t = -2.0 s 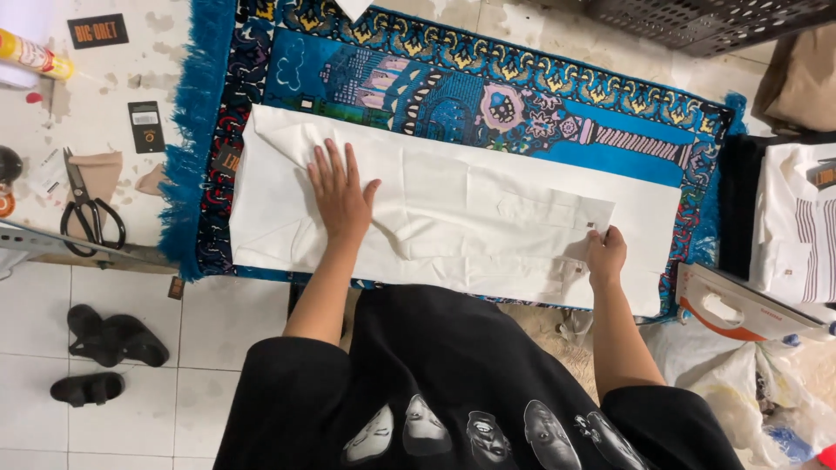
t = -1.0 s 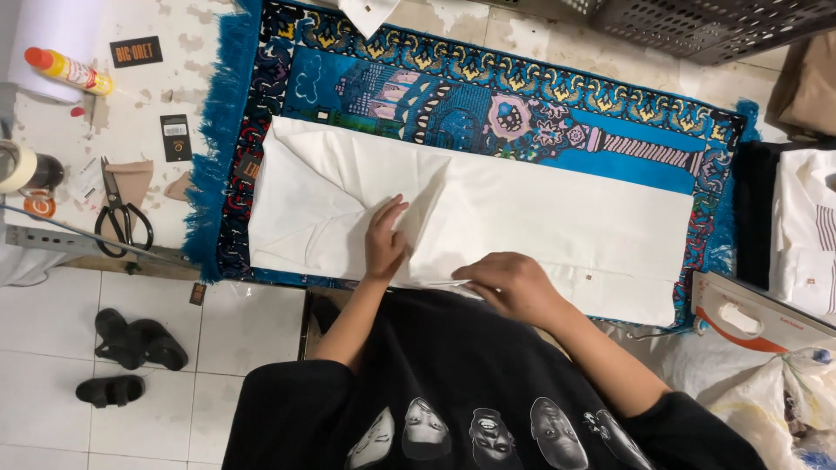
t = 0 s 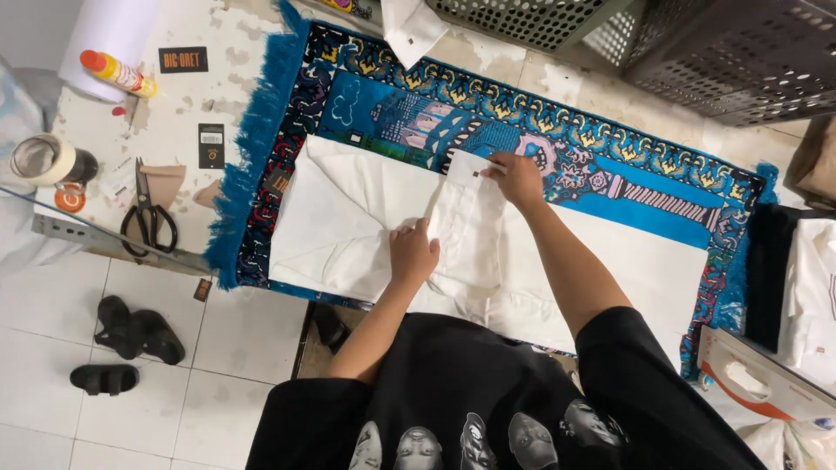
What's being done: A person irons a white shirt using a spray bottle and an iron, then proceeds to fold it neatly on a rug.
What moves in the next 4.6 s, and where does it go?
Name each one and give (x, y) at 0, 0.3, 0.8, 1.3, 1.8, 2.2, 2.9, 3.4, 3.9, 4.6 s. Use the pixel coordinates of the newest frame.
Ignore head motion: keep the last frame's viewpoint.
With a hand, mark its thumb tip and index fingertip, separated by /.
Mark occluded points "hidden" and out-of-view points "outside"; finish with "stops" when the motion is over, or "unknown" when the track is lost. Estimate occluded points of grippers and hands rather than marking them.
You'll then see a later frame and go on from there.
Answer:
white long-sleeved shirt: (483, 251) (484, 254) (496, 264) (497, 269) (490, 266) (479, 257) (483, 260) (497, 270) (501, 273) (503, 280)
left hand: (436, 241)/(428, 226) (437, 226)/(428, 204) (446, 197)/(444, 192) (444, 203)/(445, 198) (443, 244)/(428, 238) (413, 249)/(408, 238) (412, 190)/(407, 169) (418, 193)/(411, 185) (414, 187)/(412, 185) (452, 250)/(446, 216)
right hand: (485, 175)/(490, 161) (489, 166)/(492, 156) (471, 207)/(478, 179) (467, 211)/(470, 179) (471, 190)/(476, 156) (462, 172)/(465, 157) (448, 178)/(449, 143) (440, 204)/(443, 190) (424, 192)/(435, 195) (453, 242)/(463, 209)

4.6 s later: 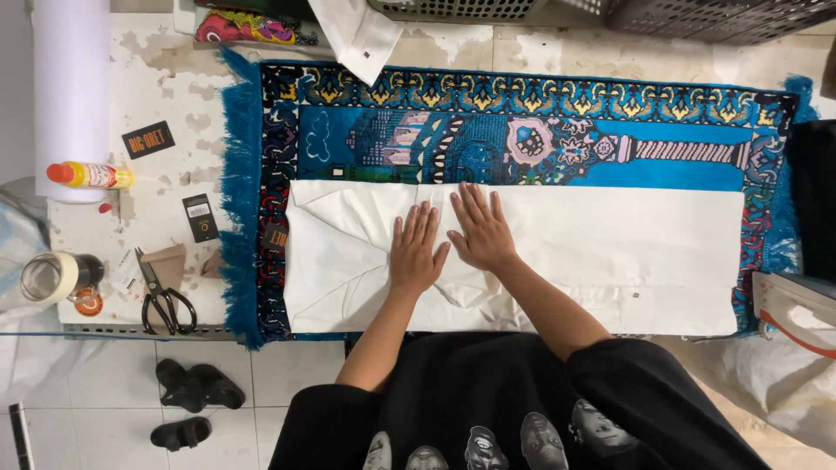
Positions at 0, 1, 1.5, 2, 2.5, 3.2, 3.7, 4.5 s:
white long-sleeved shirt: (512, 258) (517, 251) (514, 256) (550, 261) (552, 262) (486, 268) (463, 269) (473, 267)
left hand: (450, 240)/(436, 207) (504, 306)/(515, 278) (610, 297)/(619, 277) (748, 289)/(722, 277) (720, 282)/(706, 286) (572, 293)/(551, 272) (529, 287)/(513, 277) (536, 317)/(531, 299)
right hand: (450, 230)/(454, 192) (668, 300)/(703, 296) (696, 316)/(718, 317) (735, 329)/(749, 313) (792, 330)/(745, 295) (621, 316)/(632, 283) (583, 324)/(584, 291) (594, 354)/(588, 325)

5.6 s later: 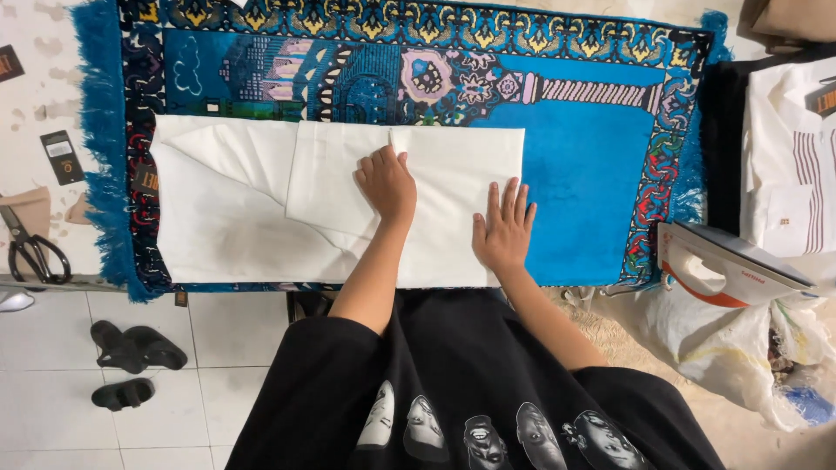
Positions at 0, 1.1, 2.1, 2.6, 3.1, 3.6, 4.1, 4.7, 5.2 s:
white long-sleeved shirt: (342, 204) (342, 203) (342, 203) (342, 203) (342, 203) (348, 207) (367, 204) (411, 218) (408, 218)
left hand: (404, 153)/(393, 158) (406, 226)/(388, 224) (398, 198)/(392, 209) (437, 194)/(429, 161) (437, 221)/(432, 186) (351, 252)/(325, 238) (351, 277)/(325, 284) (431, 298)/(419, 284) (479, 300)/(485, 287)
right hand: (476, 217)/(494, 185) (507, 248)/(523, 222) (479, 253)/(479, 224) (474, 192)/(500, 161) (482, 224)/(505, 192) (509, 232)/(530, 218) (534, 235)/(550, 216) (534, 291)/(554, 261) (553, 306)/(554, 297)

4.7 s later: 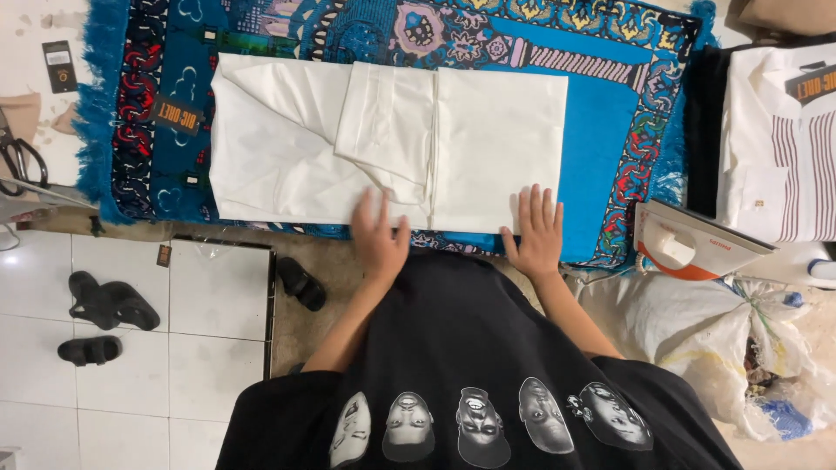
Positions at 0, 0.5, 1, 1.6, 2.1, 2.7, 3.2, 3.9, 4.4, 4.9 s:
white long-sleeved shirt: (388, 146) (386, 146) (383, 142) (388, 143) (393, 137) (400, 137) (400, 137) (397, 136) (390, 120) (383, 111)
left hand: (400, 216)/(388, 195) (448, 227)/(454, 213) (439, 219)/(425, 207) (437, 216)/(428, 212) (478, 205)/(475, 170) (468, 191)/(472, 160) (428, 202)/(423, 172) (250, 163)/(238, 168) (228, 119)/(212, 114) (224, 105)/(221, 106)
right hand: (503, 225)/(523, 191) (521, 241)/(523, 231) (535, 244)/(540, 237) (469, 227)/(465, 211) (503, 197)/(505, 171) (510, 189)/(521, 158) (507, 188)/(521, 157) (519, 223)/(515, 202) (543, 145)/(537, 147) (537, 121)/(539, 123)

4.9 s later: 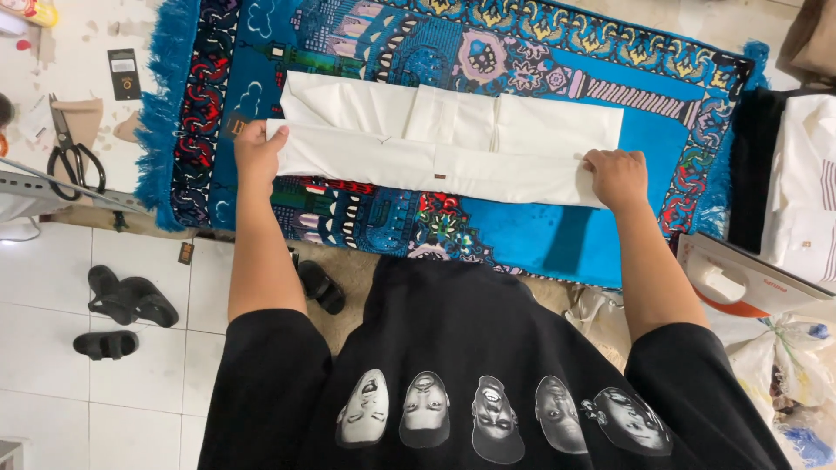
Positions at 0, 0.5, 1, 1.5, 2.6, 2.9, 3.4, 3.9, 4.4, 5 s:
white long-sleeved shirt: (444, 144) (450, 161) (452, 172) (454, 177) (442, 156) (446, 142) (460, 141) (458, 138) (451, 148) (445, 160)
left hand: (286, 128)/(281, 127) (279, 226)/(280, 221) (300, 211)/(282, 221) (291, 200)/(278, 201) (323, 164)/(333, 140) (333, 144)/(331, 113) (383, 190)/(390, 176) (390, 197)/(396, 186) (306, 183)/(285, 178) (312, 199)/(296, 197)
right hand: (588, 161)/(590, 163) (581, 257)/(579, 255) (480, 210)/(513, 178) (500, 198)/(510, 189) (391, 168)/(408, 154) (422, 141)/(437, 125) (454, 110)/(466, 98) (445, 113)/(456, 103) (427, 169)/(437, 158) (492, 166)/(512, 145)

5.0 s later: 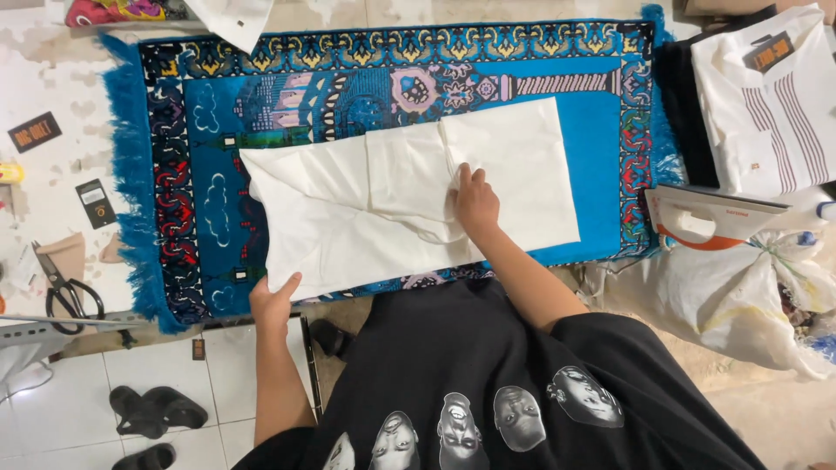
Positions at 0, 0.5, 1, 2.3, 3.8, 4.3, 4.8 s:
white long-sleeved shirt: (411, 200) (414, 204) (418, 205) (410, 198) (428, 198) (419, 200) (432, 193)
left hand: (299, 272)/(283, 274) (292, 270)/(277, 279) (282, 272)/(276, 279) (231, 201)/(198, 202) (477, 236)/(475, 209) (463, 195)/(449, 172) (461, 203)/(447, 175)
right hand: (456, 193)/(468, 169) (464, 192)/(470, 179) (454, 199)/(466, 182) (448, 191)/(465, 171) (520, 275)/(503, 259) (528, 253)/(520, 231) (518, 261)/(504, 241)

